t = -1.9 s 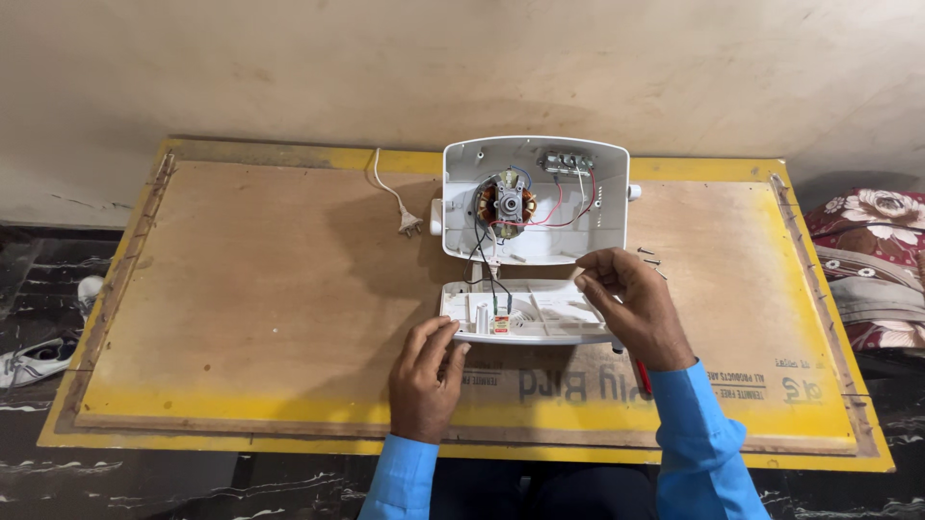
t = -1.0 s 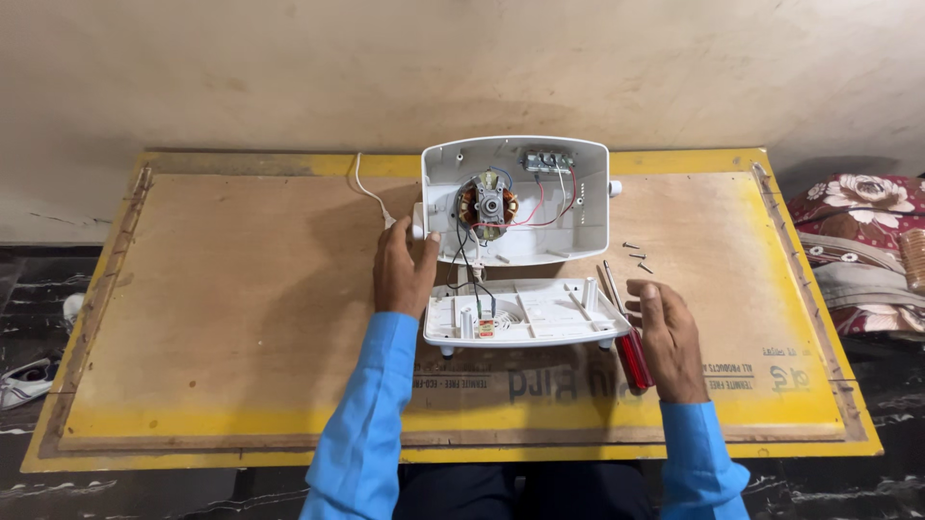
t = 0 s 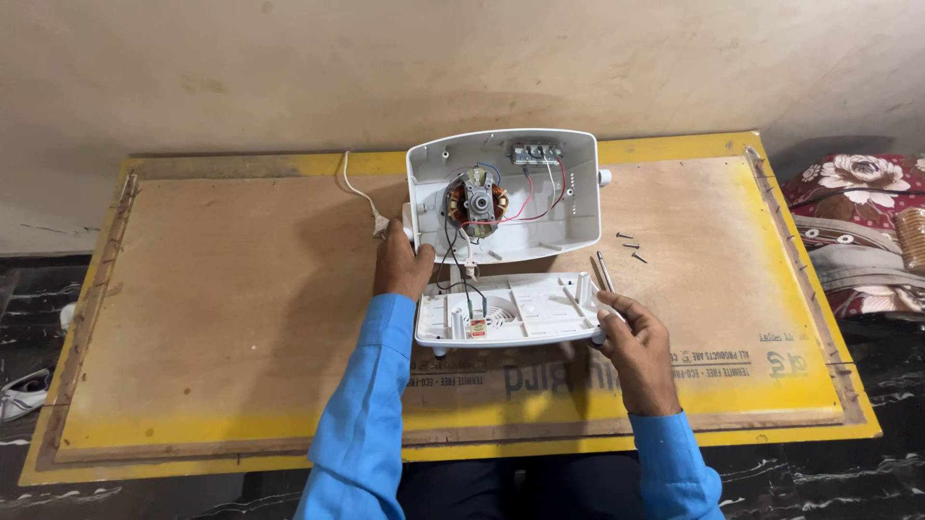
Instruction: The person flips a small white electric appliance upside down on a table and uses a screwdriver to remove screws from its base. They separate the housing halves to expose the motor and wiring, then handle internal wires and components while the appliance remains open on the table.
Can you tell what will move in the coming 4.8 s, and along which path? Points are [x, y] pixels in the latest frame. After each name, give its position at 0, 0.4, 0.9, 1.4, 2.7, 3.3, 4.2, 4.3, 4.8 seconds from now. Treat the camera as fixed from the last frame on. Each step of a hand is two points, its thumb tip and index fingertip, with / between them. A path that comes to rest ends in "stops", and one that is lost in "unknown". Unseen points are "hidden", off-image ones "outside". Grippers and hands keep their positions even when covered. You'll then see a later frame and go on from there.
white appliance housing with motor: [503, 198] [501, 211] [503, 214] [505, 216] [502, 227] [501, 229] [501, 226] stops
white plastic base cover: [510, 311] [513, 323] [518, 326] [524, 333] stops
red wire with terminal: [545, 215] [545, 215] [545, 215] [545, 215] [542, 236] [542, 236] [552, 232] [550, 233] [544, 235]
left hand: [424, 244]/[408, 230] [422, 261]/[405, 239] [426, 258]/[387, 232] [487, 183]/[488, 150] [502, 167]/[499, 163] [502, 167]/[499, 164] [497, 162]/[494, 166] stops
right hand: [604, 314]/[598, 297] [611, 324]/[604, 305] [622, 315]/[615, 308] [620, 218]/[622, 207] [545, 184]/[554, 181] [545, 182]/[557, 187] [574, 204]/[574, 194] [578, 212]/[575, 199] [571, 241]/[573, 231]

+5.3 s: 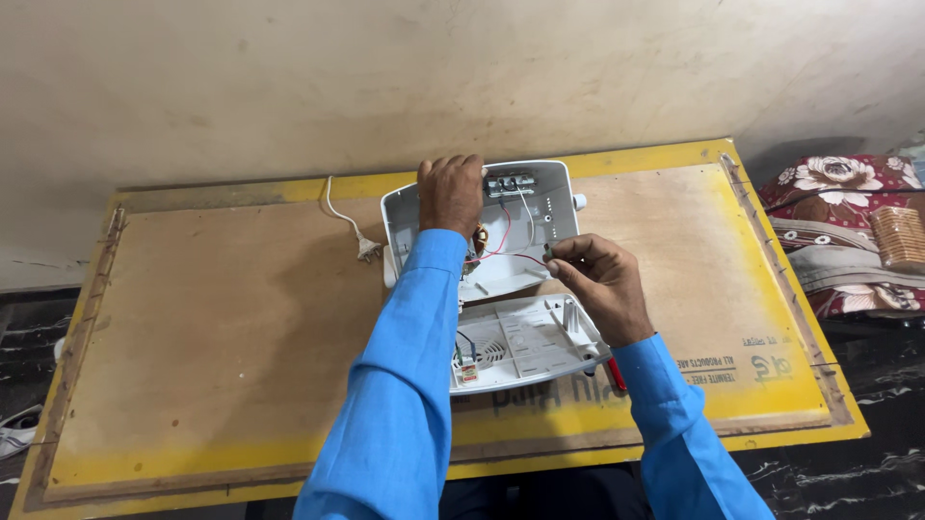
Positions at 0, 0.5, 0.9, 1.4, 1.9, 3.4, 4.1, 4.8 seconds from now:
red wire with terminal: [520, 256] [533, 265] [538, 266] [538, 266] [537, 263] [534, 251] stops
left hand: [481, 170]/[479, 174] [486, 171]/[483, 176] [485, 171]/[484, 176] [486, 171]/[482, 176] [483, 173]/[482, 178] [493, 173]/[488, 177] [498, 177]/[494, 177] [500, 177]/[495, 177]
right hand: [554, 266]/[554, 255] [579, 254]/[573, 246] [590, 250]/[580, 247] [584, 255]/[578, 249] [575, 262]/[576, 254] [561, 200]/[560, 192] [554, 196]/[555, 189] [551, 194]/[552, 188]

